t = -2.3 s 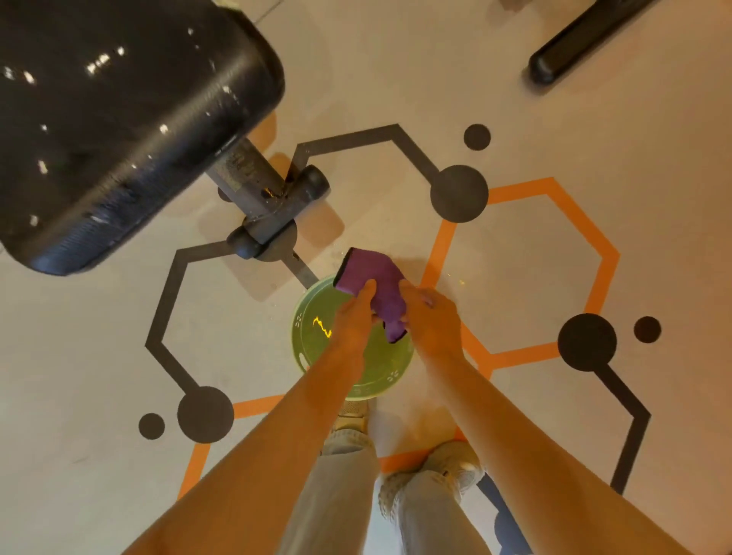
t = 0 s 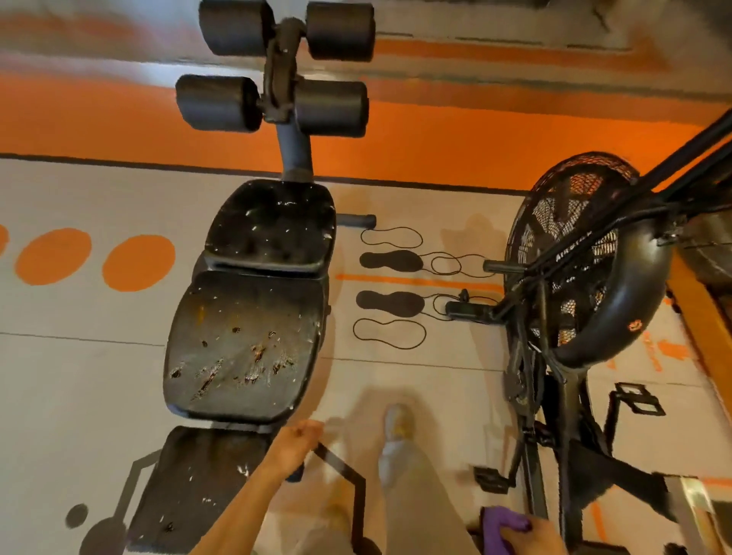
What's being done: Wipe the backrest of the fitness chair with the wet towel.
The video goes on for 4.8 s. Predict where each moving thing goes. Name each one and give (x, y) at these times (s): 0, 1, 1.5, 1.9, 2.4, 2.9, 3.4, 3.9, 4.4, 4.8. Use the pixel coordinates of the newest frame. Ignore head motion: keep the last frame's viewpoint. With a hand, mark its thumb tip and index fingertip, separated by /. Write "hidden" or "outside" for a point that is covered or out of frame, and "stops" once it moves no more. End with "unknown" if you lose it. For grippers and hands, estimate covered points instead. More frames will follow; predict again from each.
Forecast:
purple towel: (501, 531) (350, 215) (316, 193) (310, 195) (312, 195) (313, 199) (305, 185) (299, 181) (296, 197) (293, 188)
left hand: (313, 437)/(322, 439) (295, 249)/(300, 249) (293, 210)/(292, 205) (296, 210)/(287, 198) (288, 207)/(276, 197) (287, 208)/(274, 199) (287, 207)/(275, 198) (287, 208)/(274, 200) (270, 210)/(251, 202) (265, 217)/(244, 212)
right hand: (500, 537)/(507, 538) (353, 212)/(352, 205) (315, 188)/(314, 184) (310, 191)/(304, 183) (312, 207)/(310, 190) (313, 211)/(310, 195) (306, 193)/(303, 179) (298, 190)/(298, 175) (300, 210)/(291, 192) (293, 195)/(289, 181)

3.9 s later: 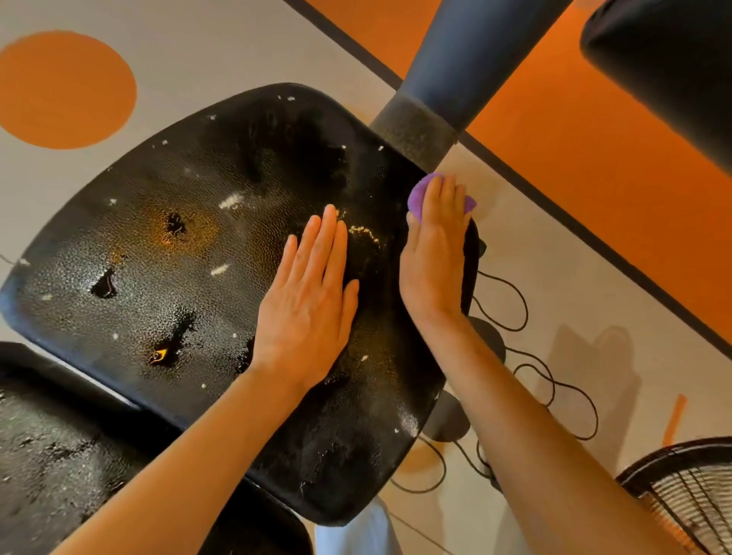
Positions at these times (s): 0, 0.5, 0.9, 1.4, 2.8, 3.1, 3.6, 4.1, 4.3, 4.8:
purple towel: (432, 198) (396, 248) (403, 208) (397, 168) (364, 153) (381, 172) (319, 110) (296, 94) (304, 105) (211, 110)
left hand: (354, 277)/(335, 222) (302, 258)/(263, 197) (275, 280)/(223, 220) (274, 280)/(220, 221) (278, 284)/(224, 225) stops
right hand: (414, 220)/(439, 179) (385, 282)/(393, 226) (394, 229)/(407, 182) (382, 194)/(398, 153) (350, 166)/(355, 128) (354, 206)/(370, 152) (312, 126)/(310, 87) (297, 115)/(290, 78) (282, 116)/(291, 83) (229, 138)/(205, 91)

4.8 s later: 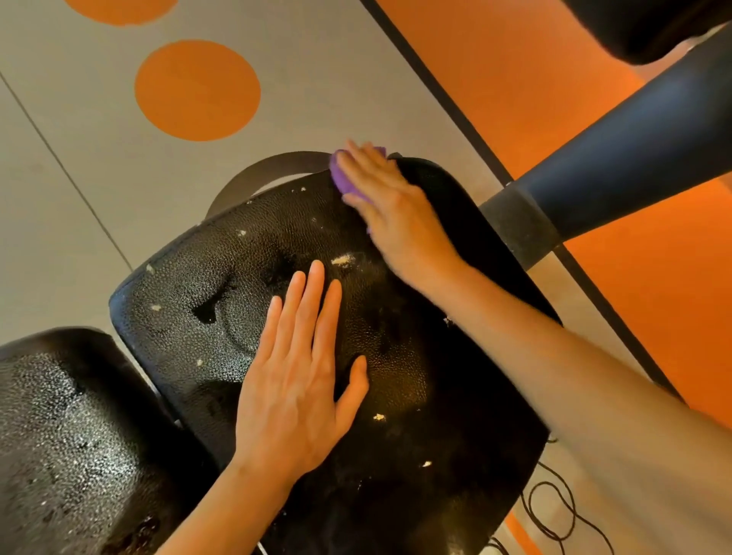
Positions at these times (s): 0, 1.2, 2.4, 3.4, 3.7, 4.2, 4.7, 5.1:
purple towel: (352, 169) (406, 288) (464, 300) (391, 342) (400, 221) (362, 322) (336, 217) (379, 179)
left hand: (359, 356)/(330, 283) (362, 351)/(331, 278) (364, 347)/(335, 274) (224, 423)/(181, 345) (224, 423)/(181, 345) (223, 424)/(184, 345) (226, 421)/(188, 343) (226, 418)/(187, 342)
right hand: (359, 198)/(353, 152) (390, 324)/(392, 272) (458, 322)/(462, 280) (378, 365)/(389, 315) (382, 232)/(390, 195) (348, 349)/(349, 296) (326, 232)/(326, 189) (362, 186)/(375, 151)

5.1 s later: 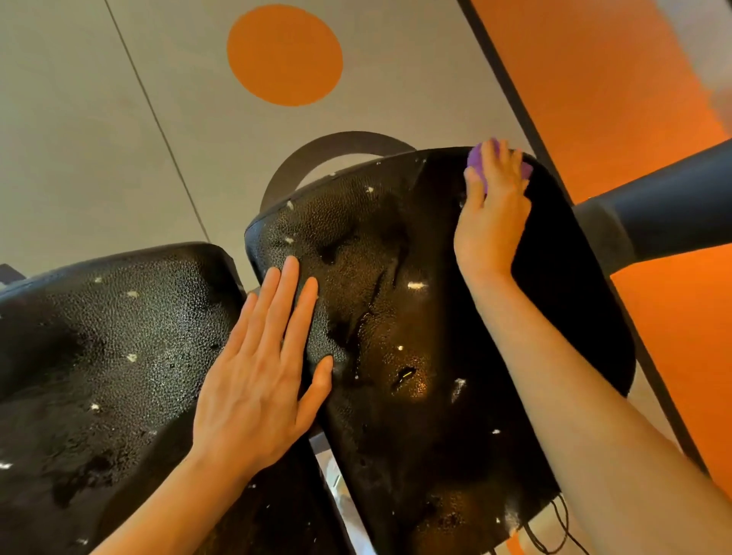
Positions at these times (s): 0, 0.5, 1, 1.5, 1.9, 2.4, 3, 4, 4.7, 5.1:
purple towel: (492, 165) (361, 171) (451, 148) (424, 190) (438, 205) (420, 303) (372, 176) (310, 176) (308, 242) (264, 222)
left hand: (328, 352)/(306, 278) (326, 357)/(305, 282) (326, 354)/(305, 278) (329, 349)/(308, 272) (329, 352)/(306, 276) (330, 355)/(307, 278) (332, 349)/(306, 273) (234, 349)/(189, 275) stops
right hand: (476, 169)/(493, 138) (351, 203)/(345, 161) (441, 158)/(449, 125) (413, 218)/(416, 177) (428, 229)/(431, 185) (408, 332)/(409, 283) (362, 204)/(365, 160) (298, 195)/(292, 154) (304, 276)/(294, 229) (261, 264)/(241, 221)

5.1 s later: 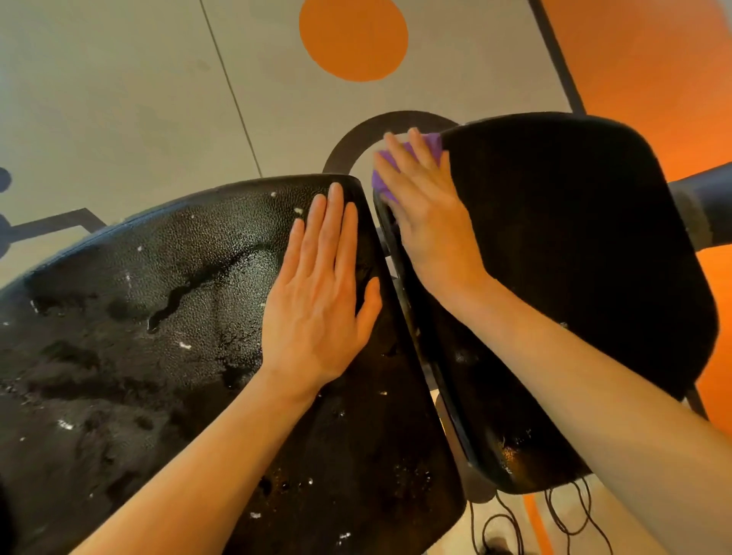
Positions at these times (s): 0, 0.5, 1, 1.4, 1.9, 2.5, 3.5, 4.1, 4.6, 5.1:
purple towel: (404, 164) (414, 225) (458, 349) (460, 350) (464, 341) (473, 361) (534, 332) (524, 392) (511, 403) (502, 411)
left hand: (376, 269)/(344, 200) (372, 271)/(342, 201) (372, 276)/(341, 203) (375, 284)/(351, 211) (399, 404)/(377, 328) (393, 409)/(375, 333) (404, 405)/(386, 329) (393, 409)/(376, 331) (405, 411)/(384, 332) (399, 414)/(380, 333)
right hand: (394, 204)/(382, 162) (409, 276)/(394, 232) (449, 389)/(429, 347) (451, 385)/(440, 340) (458, 367)/(442, 324) (474, 401)/(467, 350) (523, 363)/(529, 314) (506, 420)/(525, 372) (493, 433)/(497, 381) (492, 449)/(495, 395)

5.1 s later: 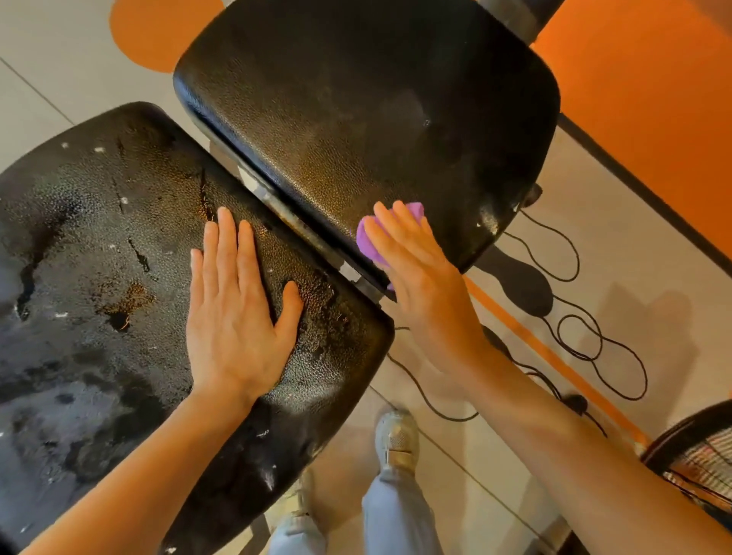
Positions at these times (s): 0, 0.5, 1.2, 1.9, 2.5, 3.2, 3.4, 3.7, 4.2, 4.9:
purple towel: (385, 231) (436, 218) (431, 266) (457, 250) (505, 184) (497, 208) (478, 295) (447, 305) (502, 246) (518, 227)
left hand: (293, 277)/(240, 218) (376, 309)/(354, 245) (376, 307)/(362, 247) (371, 309)/(363, 250) (375, 308)/(370, 247) (374, 310)/(362, 243) (399, 312)/(409, 246) (421, 305)/(442, 255) (436, 311)/(457, 257) (501, 215)/(528, 173)
right hand: (390, 266)/(377, 223) (441, 254)/(429, 205) (421, 302)/(422, 251) (432, 276)/(445, 237) (493, 204)/(510, 170) (489, 221)/(507, 189) (479, 298)/(492, 280) (431, 309)/(463, 292) (498, 250)/(516, 235) (513, 227)/(528, 212)

